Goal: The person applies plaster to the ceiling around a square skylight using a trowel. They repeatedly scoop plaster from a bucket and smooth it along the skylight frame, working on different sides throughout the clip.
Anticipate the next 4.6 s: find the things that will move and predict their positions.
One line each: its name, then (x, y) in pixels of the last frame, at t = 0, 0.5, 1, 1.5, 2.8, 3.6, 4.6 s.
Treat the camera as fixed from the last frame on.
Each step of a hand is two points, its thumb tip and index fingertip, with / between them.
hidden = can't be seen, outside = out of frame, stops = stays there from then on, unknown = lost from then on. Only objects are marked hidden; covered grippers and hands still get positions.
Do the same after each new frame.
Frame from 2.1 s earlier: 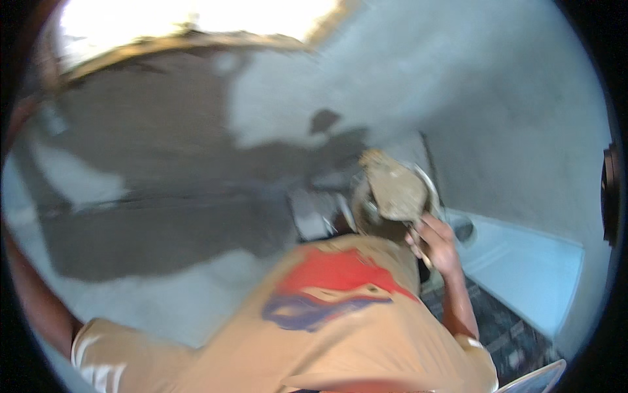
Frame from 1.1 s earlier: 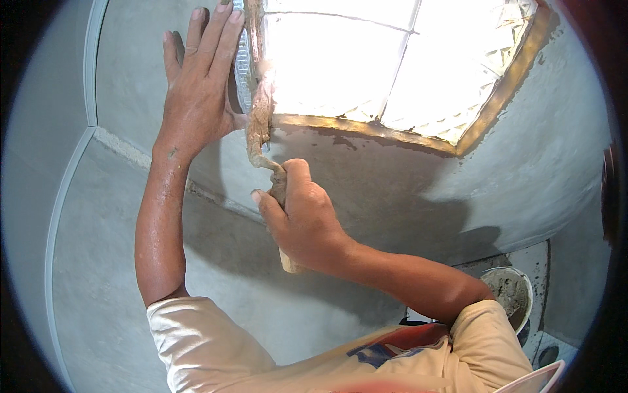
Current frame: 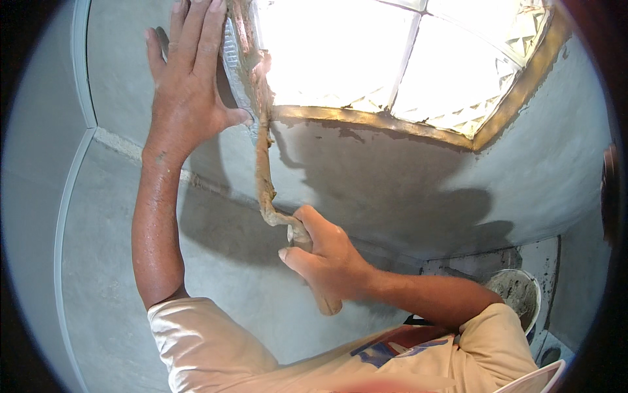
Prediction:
wooden-handled trowel: (273, 216) (265, 163) (261, 137) (276, 171) (272, 191) (270, 203) (257, 159)
ribbed metal straightedge: (233, 51) (231, 41) (231, 39) (233, 43) (233, 50) (236, 54) (232, 33)
left hand: (246, 107)/(222, 2) (252, 104)/(222, 4) (256, 94)/(227, 4) (253, 94)/(225, 6) (249, 106)/(219, 4) (259, 106)/(215, 4) (257, 91)/(228, 5)
right hand: (282, 244)/(291, 229) (284, 211)/(285, 195) (267, 175)/(282, 157) (286, 205)/(300, 186) (284, 234)/(294, 215) (275, 242)/(282, 234) (284, 207)/(287, 187)

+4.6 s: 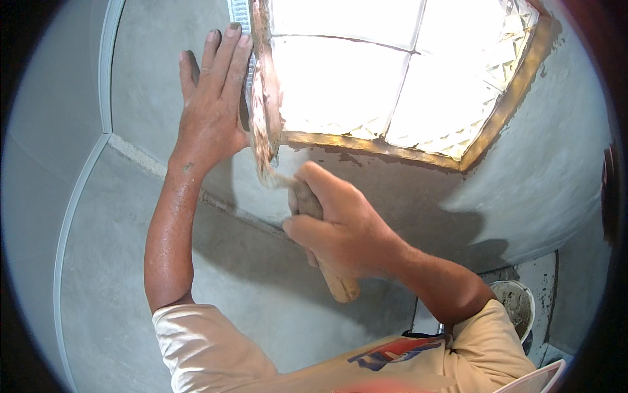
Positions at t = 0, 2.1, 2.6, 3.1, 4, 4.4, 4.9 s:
wooden-handled trowel: (269, 177) (493, 336) (487, 335) (488, 305) (256, 134) (272, 157) (263, 182)
ribbed metal straightedge: (249, 64) hidden hidden (252, 72) (235, 55) (237, 57) (239, 63)
right hand: (291, 219)/(293, 203) (486, 349)/(483, 356) (483, 339)/(476, 349) (490, 336)/(482, 325) (257, 168)/(274, 155) (282, 190)/(295, 175) (275, 210)/(285, 200)

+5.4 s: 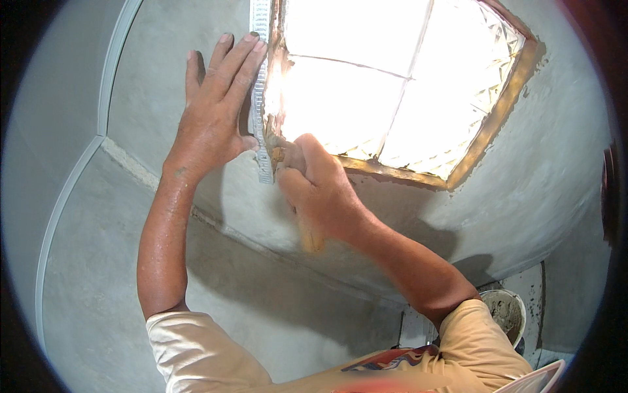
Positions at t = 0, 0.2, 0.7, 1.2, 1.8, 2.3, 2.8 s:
wooden-handled trowel: (278, 147) (274, 163) (272, 168) (271, 189) (279, 184) (274, 180) (273, 212)
right hand: (286, 175)/(290, 162) (287, 195)/(295, 179) (282, 203)/(295, 193) (285, 222)/(297, 210) (290, 214)/(302, 204) (283, 213)/(295, 203) (277, 244)/(281, 242)

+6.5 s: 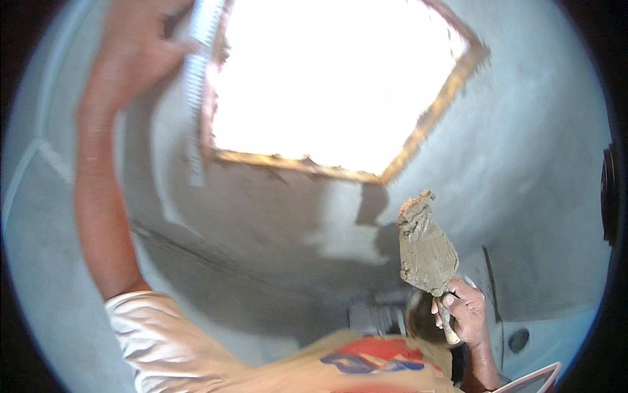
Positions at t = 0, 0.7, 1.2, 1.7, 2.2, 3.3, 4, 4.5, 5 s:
wooden-handled trowel: (433, 270) (228, 86) (207, 158) (221, 79) (235, 117) (218, 125) (228, 74) (228, 96) (239, 76)
right hand: (451, 298)/(439, 294) (238, 113)/(255, 128) (245, 195)/(253, 190) (228, 115)/(242, 122) (259, 143)/(267, 139) (231, 157)/(242, 144) (245, 123)/(238, 119) (242, 119)/(247, 119) (255, 107)/(258, 112)

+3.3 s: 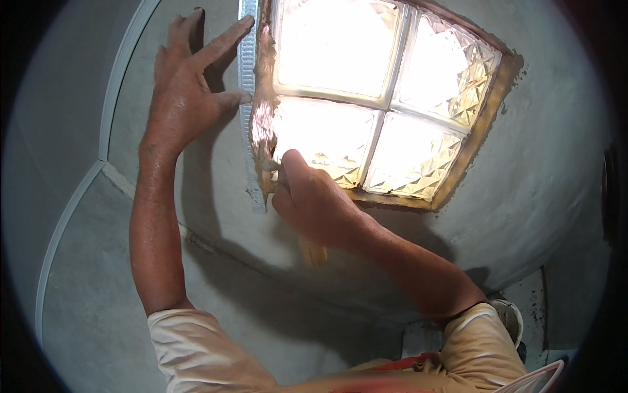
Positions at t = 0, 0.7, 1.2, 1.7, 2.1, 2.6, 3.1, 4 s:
wooden-handled trowel: (268, 162) (267, 126) (274, 136) (281, 120) (293, 124) (273, 183) (271, 194) (260, 115)
left hand: (229, 96)/(247, 27) (227, 94)/(247, 30) (231, 99)/(249, 30) (236, 97)/(250, 29) (234, 97)/(248, 29) (232, 92)/(247, 27) (236, 93)/(247, 26) (242, 90)/(250, 28)
right hand: (281, 191)/(291, 178) (286, 169)/(281, 163) (288, 157)/(294, 156) (298, 147)/(302, 150) (307, 152)/(309, 151) (289, 206)/(299, 199) (281, 224)/(291, 213) (271, 152)/(273, 154)

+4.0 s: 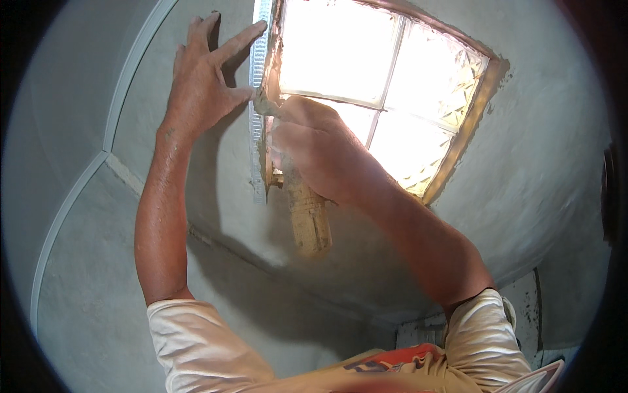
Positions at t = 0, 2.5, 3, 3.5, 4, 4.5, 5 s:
wooden-handled trowel: (270, 110) (480, 341) (477, 335) (483, 293) (331, 87) (279, 63) (282, 91)
right hand: (279, 143)/(281, 145) (478, 348)/(476, 361) (472, 342)/(469, 354) (481, 324)/(476, 322) (336, 102)/(345, 119) (280, 94)/(291, 103) (290, 114)/(301, 115)

